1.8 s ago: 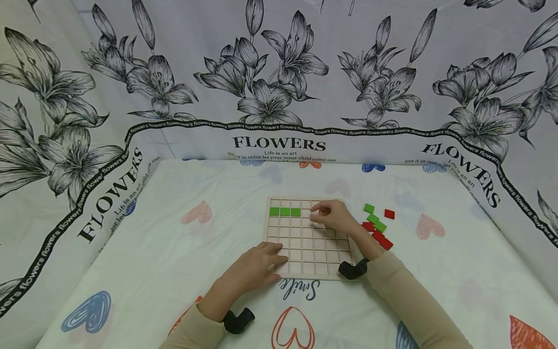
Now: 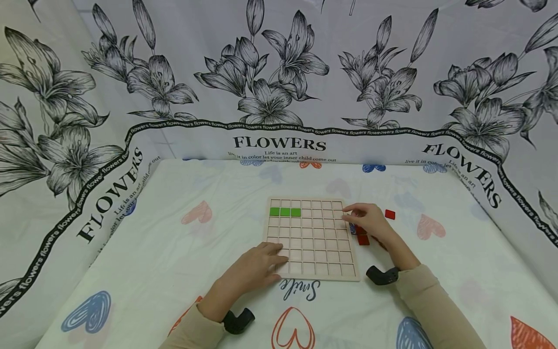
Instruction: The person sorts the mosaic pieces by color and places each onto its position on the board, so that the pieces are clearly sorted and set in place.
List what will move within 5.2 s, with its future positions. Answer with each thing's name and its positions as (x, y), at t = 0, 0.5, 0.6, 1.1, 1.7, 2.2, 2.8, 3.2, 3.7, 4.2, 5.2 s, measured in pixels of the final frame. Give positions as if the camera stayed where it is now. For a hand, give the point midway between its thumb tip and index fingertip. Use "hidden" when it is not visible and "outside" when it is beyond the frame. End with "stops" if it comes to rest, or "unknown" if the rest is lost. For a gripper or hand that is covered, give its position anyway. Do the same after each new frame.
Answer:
green square mosaic tile: (370, 208) (370, 208) (370, 208) (370, 208) (370, 208) (370, 208) (370, 207) (370, 207) (370, 207) (364, 208) (349, 210)
right hand: (338, 215) (347, 213) (348, 213) (354, 211) (362, 209) (365, 208) (368, 207) (368, 208) (368, 208) (362, 209) (346, 212)

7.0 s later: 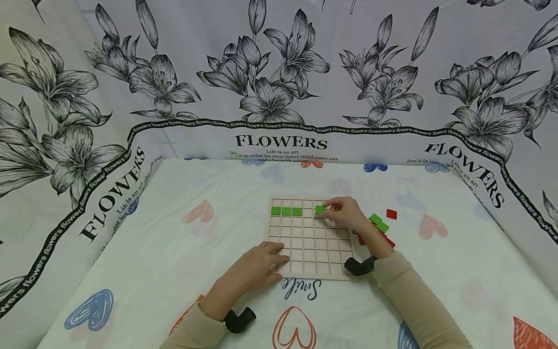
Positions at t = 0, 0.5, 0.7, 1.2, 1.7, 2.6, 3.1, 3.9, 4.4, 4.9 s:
green square mosaic tile: (320, 209) (315, 210) (313, 210) (309, 211) stops
right hand: (316, 212) (311, 213) (309, 212) (305, 212) (305, 212) (305, 213) (309, 213) (322, 217) (332, 218) (348, 221)

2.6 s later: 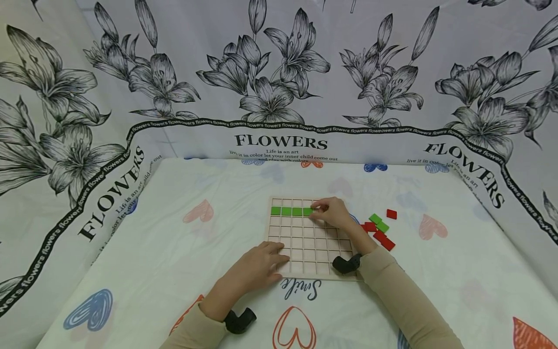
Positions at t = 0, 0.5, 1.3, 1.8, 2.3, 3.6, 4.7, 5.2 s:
right hand: (305, 213) (309, 213) (322, 217) (332, 218) (348, 221) (377, 224) (383, 228) (383, 226)

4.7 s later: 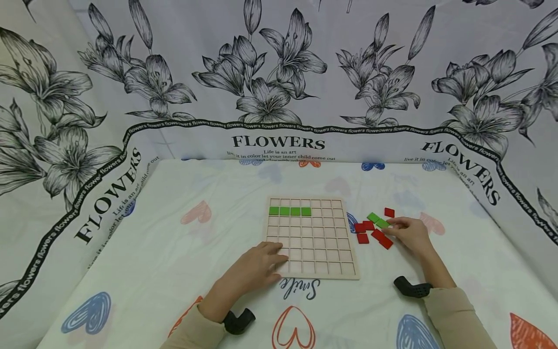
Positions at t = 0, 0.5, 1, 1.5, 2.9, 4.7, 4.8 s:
green square mosaic tile: (382, 224) (381, 223) (375, 220) (365, 219) (345, 215) (322, 212) (321, 211)
right hand: (380, 227) (380, 225) (372, 223) (363, 222) (342, 218) (318, 213) (318, 213)

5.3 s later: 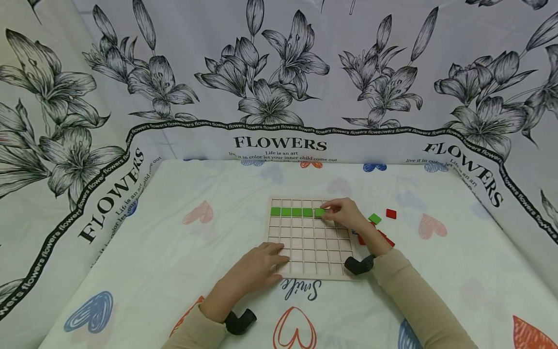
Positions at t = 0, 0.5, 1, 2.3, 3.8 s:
right hand: (317, 213) (315, 213) (315, 213) (319, 213) (338, 214)

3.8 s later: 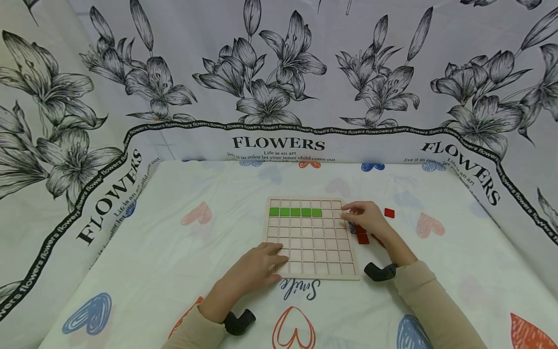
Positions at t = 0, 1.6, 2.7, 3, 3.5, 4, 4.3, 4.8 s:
right hand: (336, 214) (364, 217) (369, 219) stops

